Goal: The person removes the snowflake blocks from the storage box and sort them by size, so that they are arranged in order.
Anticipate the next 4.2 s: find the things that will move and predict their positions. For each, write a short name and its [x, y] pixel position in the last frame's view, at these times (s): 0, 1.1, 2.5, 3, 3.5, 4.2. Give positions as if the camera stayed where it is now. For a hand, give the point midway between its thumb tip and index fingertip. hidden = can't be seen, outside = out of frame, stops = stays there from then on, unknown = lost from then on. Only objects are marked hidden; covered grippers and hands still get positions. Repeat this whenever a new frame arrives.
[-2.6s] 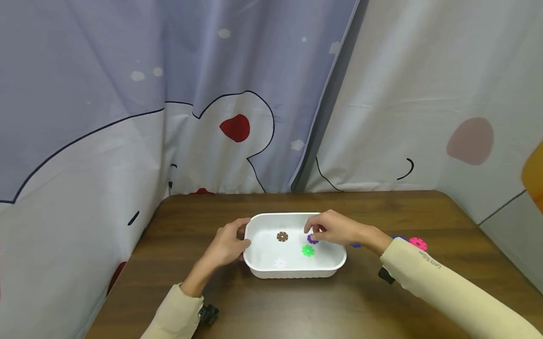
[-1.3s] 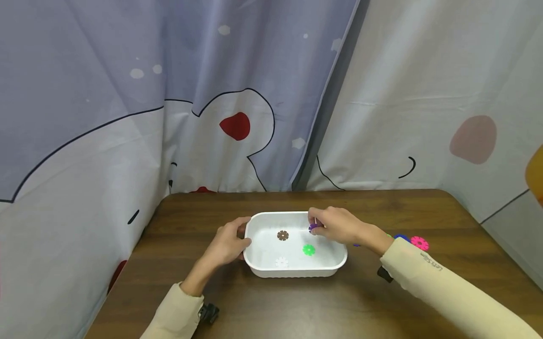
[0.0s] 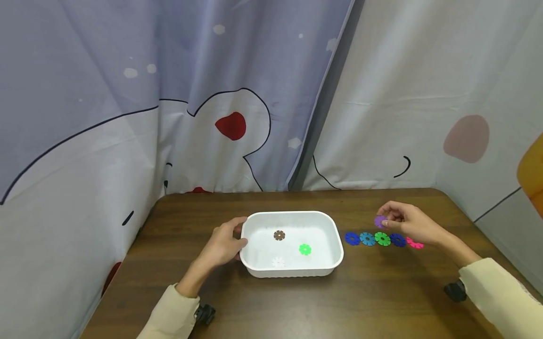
purple snowflake block: [381, 222] [431, 236] [430, 243] stops
right hand: [375, 219] [427, 233] [401, 217] [345, 210] [310, 219] [297, 242]

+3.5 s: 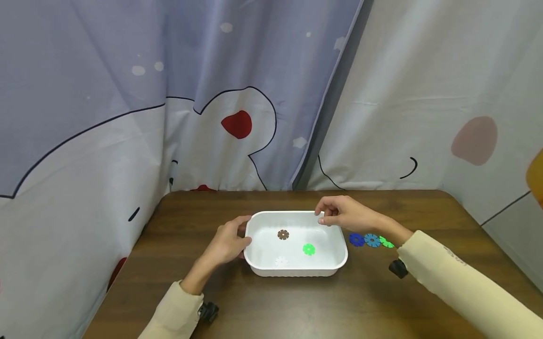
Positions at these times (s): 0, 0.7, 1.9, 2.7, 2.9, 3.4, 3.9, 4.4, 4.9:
green snowflake block: [309, 250] [309, 250] [310, 239] [333, 229] [342, 227] [368, 222] [390, 224] [412, 230] [433, 233]
right hand: [314, 219] [301, 242] [305, 238] [328, 228] [336, 225] [362, 221] [384, 222] [408, 228] [427, 230]

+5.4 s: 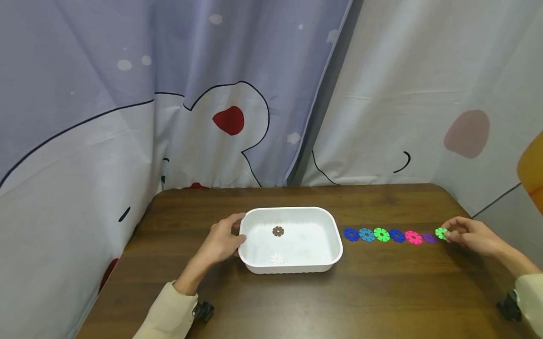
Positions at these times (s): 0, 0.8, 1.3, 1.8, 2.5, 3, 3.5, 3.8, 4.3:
right hand: [439, 231] [437, 234] [429, 220] [390, 208] [335, 206] [301, 213] [279, 240] [271, 254] [278, 256]

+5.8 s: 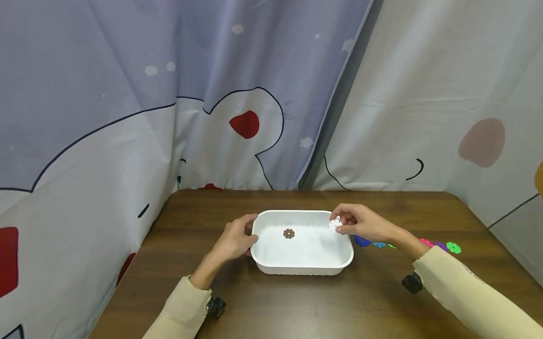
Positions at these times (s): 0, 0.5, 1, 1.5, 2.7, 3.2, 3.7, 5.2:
white snowflake block: [336, 224] [365, 219] [394, 224] [423, 228] [468, 243] [468, 245] stops
right hand: [329, 225] [358, 218] [388, 223] [418, 226] [466, 240] unknown

